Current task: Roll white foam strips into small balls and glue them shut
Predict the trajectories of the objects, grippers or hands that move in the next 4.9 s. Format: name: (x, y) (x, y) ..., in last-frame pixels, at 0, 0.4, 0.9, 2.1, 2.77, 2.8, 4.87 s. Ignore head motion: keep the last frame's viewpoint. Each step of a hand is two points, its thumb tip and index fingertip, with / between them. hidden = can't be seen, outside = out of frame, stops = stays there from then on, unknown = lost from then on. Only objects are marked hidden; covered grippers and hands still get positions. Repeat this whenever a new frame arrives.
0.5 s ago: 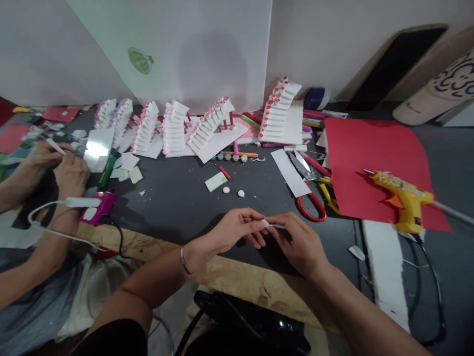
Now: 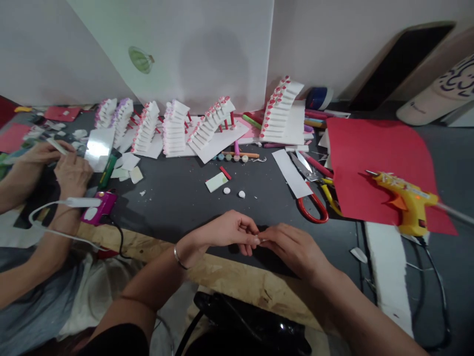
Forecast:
small white foam ball: (258, 239) (264, 225) (259, 235) (260, 228) (263, 224) (263, 223) (261, 230)
left hand: (265, 246)/(258, 244) (269, 230)/(264, 229) (266, 240)/(259, 240) (264, 232)/(264, 232) (265, 229)/(272, 221) (266, 231)/(272, 220) (261, 238)/(264, 229)
right hand: (264, 242)/(259, 242) (273, 229)/(267, 230) (265, 237)/(261, 240) (267, 230)/(264, 234) stops

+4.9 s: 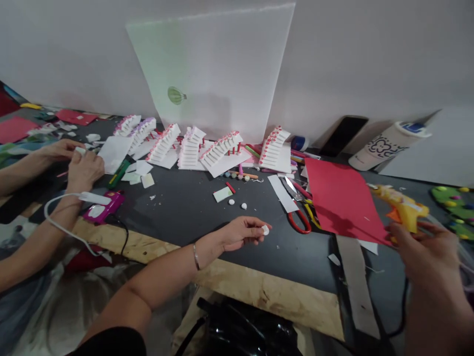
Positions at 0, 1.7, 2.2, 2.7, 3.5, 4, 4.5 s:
small white foam ball: (265, 229) (252, 208) (254, 211) (254, 211) (254, 212) (252, 206) (251, 206)
yellow hot glue gun: hidden (308, 223) (295, 233) (295, 233) (295, 234) (323, 218) (353, 200)
left hand: (267, 234)/(267, 231) (254, 210)/(253, 210) (255, 213)/(255, 211) (255, 213)/(254, 212) (255, 213)/(254, 212) (254, 208)/(254, 209) (253, 208)/(253, 207)

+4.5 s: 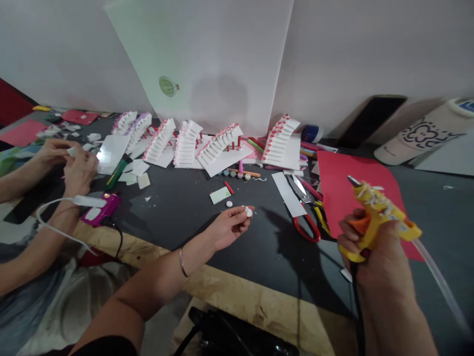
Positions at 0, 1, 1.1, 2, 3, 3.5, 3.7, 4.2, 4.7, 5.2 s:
small white foam ball: (249, 212) (254, 221) (256, 222) (258, 226) (254, 221) (247, 215) (244, 217) stops
yellow hot glue gun: (379, 216) (346, 226) stops
left hand: (251, 215)/(252, 212) (255, 225)/(259, 220) (257, 226)/(259, 219) (262, 231)/(257, 225) (257, 223)/(252, 223) (250, 221)/(249, 217) (247, 224)/(246, 222) (251, 221)/(249, 228) (245, 210)/(236, 217) (243, 221)/(242, 223)
right hand: (385, 213)/(355, 218) (355, 243)/(350, 240) (359, 247)/(364, 250) (263, 227)/(266, 234) (272, 232)/(258, 223) (272, 222)/(272, 222) (267, 221)/(267, 230) (265, 221)/(259, 215) (285, 213)/(288, 235) (265, 221)/(267, 227)

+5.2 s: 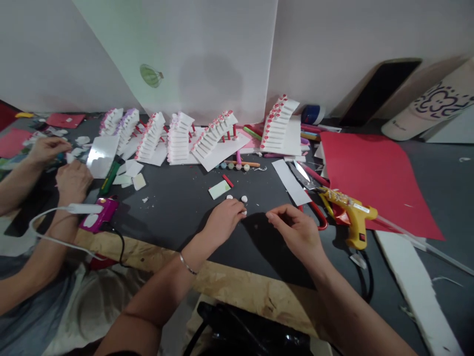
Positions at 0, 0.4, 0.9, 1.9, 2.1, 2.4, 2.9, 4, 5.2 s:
small white foam ball: (244, 213) (245, 216) (245, 215) (255, 214) (253, 214) (256, 215) (238, 203) stops
left hand: (244, 215)/(243, 217) (247, 217)/(246, 220) (239, 210)/(242, 212) (253, 217)/(257, 213) (251, 217)/(255, 209) (257, 221)/(256, 217) (239, 206)/(238, 204) (226, 196)/(234, 192) (233, 198)/(236, 196)
right hand: (267, 214)/(269, 219) (266, 213)/(267, 218) (277, 208)/(274, 218) (260, 217)/(256, 216) (260, 216)/(258, 215) (259, 218)/(259, 215) (270, 211)/(269, 227) (265, 216)/(267, 235) (266, 213)/(262, 223)

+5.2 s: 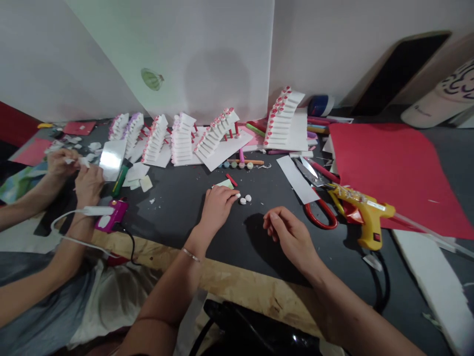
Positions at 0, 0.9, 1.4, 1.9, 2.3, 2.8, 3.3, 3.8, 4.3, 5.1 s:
left hand: (236, 197)/(239, 195) (232, 194)/(229, 205) (261, 224)/(261, 226) (256, 225)/(257, 230) (254, 223)/(253, 231) (260, 227)/(267, 221) (258, 226)/(259, 229) (241, 219)/(242, 231) (251, 214)/(254, 212) (250, 213)/(252, 208)
right hand: (270, 213)/(266, 223) (268, 218)/(269, 236) (262, 221)/(260, 243) (259, 221)/(256, 239) (258, 222)/(259, 243) (264, 223)/(267, 257) (259, 224)/(262, 259) (278, 211)/(254, 221) (276, 217)/(255, 214) (279, 213)/(256, 213)

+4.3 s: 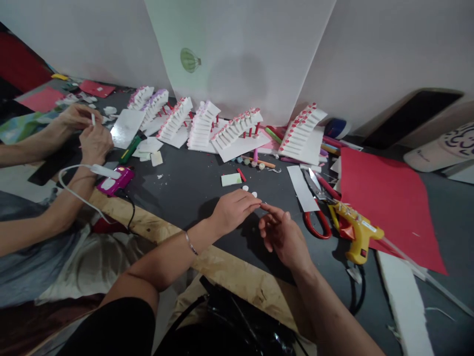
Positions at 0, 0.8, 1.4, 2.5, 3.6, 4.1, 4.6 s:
yellow hot glue gun: (360, 228) (360, 228) (360, 228) (342, 219) (420, 230) (419, 236) (419, 236)
white foam strip: (302, 188) (302, 188) (302, 188) (302, 188) (302, 188) (305, 190) (227, 200)
left hand: (259, 205)/(260, 204) (257, 204)/(259, 201) (253, 204)/(250, 210) (259, 204)/(258, 205) (317, 219)/(317, 203) (294, 191)/(296, 190) (201, 206)/(203, 200)
right hand: (283, 211)/(260, 207) (286, 209)/(261, 207) (269, 218)/(256, 213) (347, 232)/(360, 228) (418, 245)/(450, 230) (315, 280)/(334, 258) (261, 231)/(269, 206)

